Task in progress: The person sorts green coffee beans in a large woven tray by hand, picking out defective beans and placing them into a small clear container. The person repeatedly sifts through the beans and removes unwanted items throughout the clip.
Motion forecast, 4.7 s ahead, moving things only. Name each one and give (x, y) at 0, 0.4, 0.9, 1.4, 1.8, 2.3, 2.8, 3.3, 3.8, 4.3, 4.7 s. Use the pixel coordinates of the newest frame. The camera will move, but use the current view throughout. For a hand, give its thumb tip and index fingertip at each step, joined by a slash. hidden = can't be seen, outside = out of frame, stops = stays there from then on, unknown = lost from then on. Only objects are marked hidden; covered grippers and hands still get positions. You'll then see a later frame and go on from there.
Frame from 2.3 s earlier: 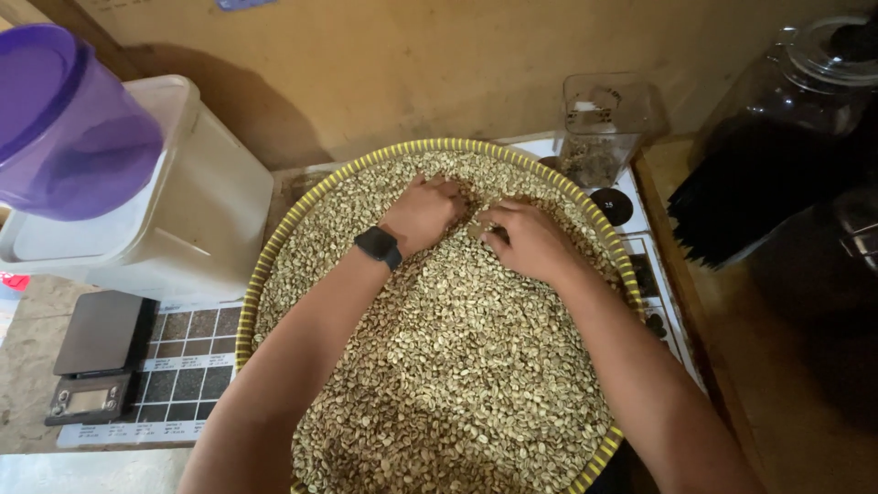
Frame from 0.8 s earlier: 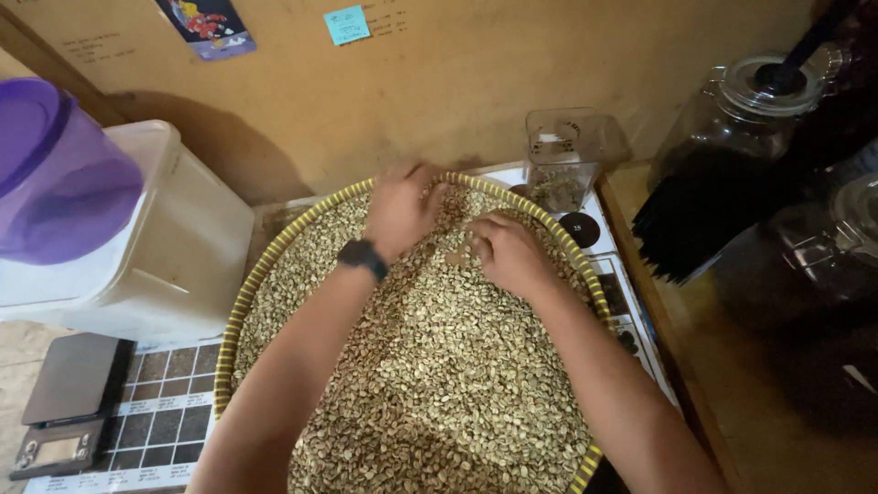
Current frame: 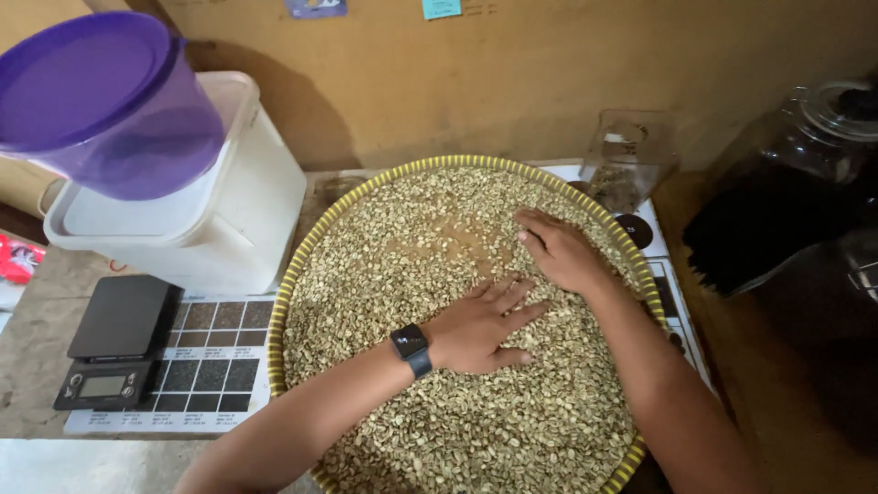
green coffee beans: (464, 336) (477, 336) (477, 330) (478, 330) (483, 336) stops
left hand: (532, 355)/(548, 304) (485, 353)/(497, 326) (448, 250)/(447, 225) (452, 258)/(451, 221) (456, 252)/(455, 217) stops
right hand: (521, 231)/(515, 216) (520, 244)/(513, 236) (528, 247)/(524, 245) (522, 249)/(524, 249) (608, 172)/(618, 170) (624, 171)/(630, 166) (510, 336)/(515, 277) (433, 385)/(426, 333) (554, 292)/(543, 281) (592, 294)/(600, 297) (589, 294)/(590, 295)

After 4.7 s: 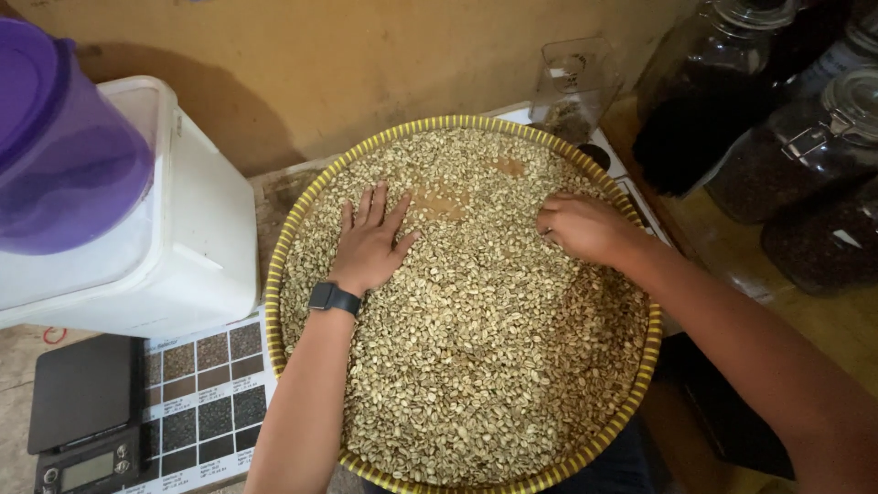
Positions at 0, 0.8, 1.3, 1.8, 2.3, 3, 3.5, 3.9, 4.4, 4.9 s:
right hand: (547, 234)/(548, 235) (588, 60)/(593, 64) (563, 229)/(564, 232) (559, 234)/(565, 241) (569, 205)/(570, 205) (514, 179)/(503, 173) (505, 192)/(501, 186) (508, 193)/(503, 191) (514, 187)/(512, 180) (599, 56)/(593, 55)

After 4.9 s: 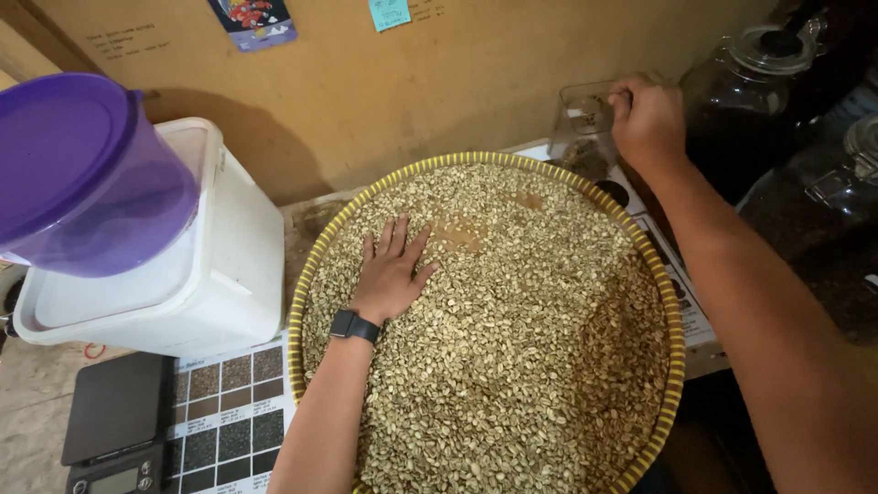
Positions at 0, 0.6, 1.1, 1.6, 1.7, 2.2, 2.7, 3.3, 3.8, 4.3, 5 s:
left hand: (439, 260)/(430, 224) (437, 263)/(430, 226) (440, 264)/(432, 229) (440, 262)/(432, 226) (439, 261)/(431, 225) (442, 262)/(434, 225) (447, 268)/(444, 227) (420, 257)/(425, 228) (421, 261)/(424, 239) stops
right hand: (618, 94)/(613, 94) (496, 202)/(488, 196) (493, 207)/(490, 204) (566, 130)/(573, 129) (602, 107)/(611, 109) (615, 101)/(609, 93) (479, 258)/(467, 227) (475, 457)/(447, 387) (474, 328)/(447, 283) (511, 310)/(505, 305) (495, 339)/(498, 335)

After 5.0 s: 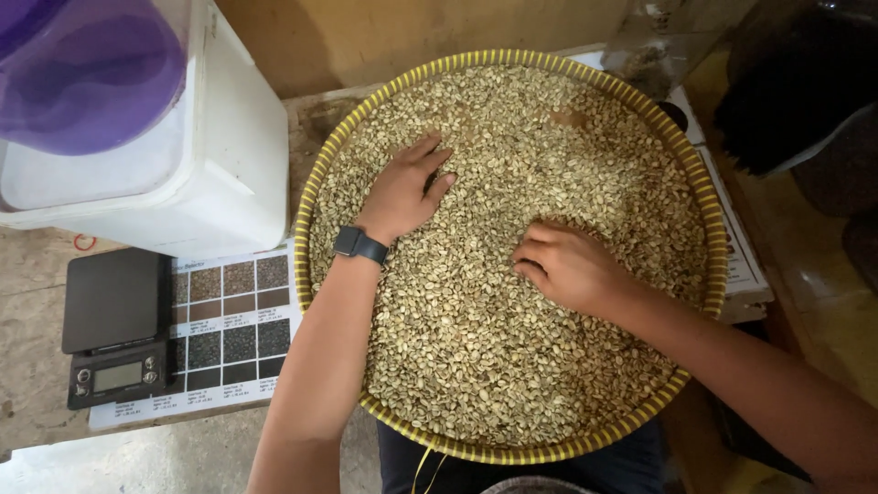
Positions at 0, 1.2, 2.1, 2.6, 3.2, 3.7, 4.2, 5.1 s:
right hand: (519, 268)/(521, 264) (516, 264)/(509, 254) (667, 50)/(662, 57) outside (551, 193)/(548, 176) (540, 244)/(530, 242) (535, 243)/(533, 240) (541, 231)/(541, 225)

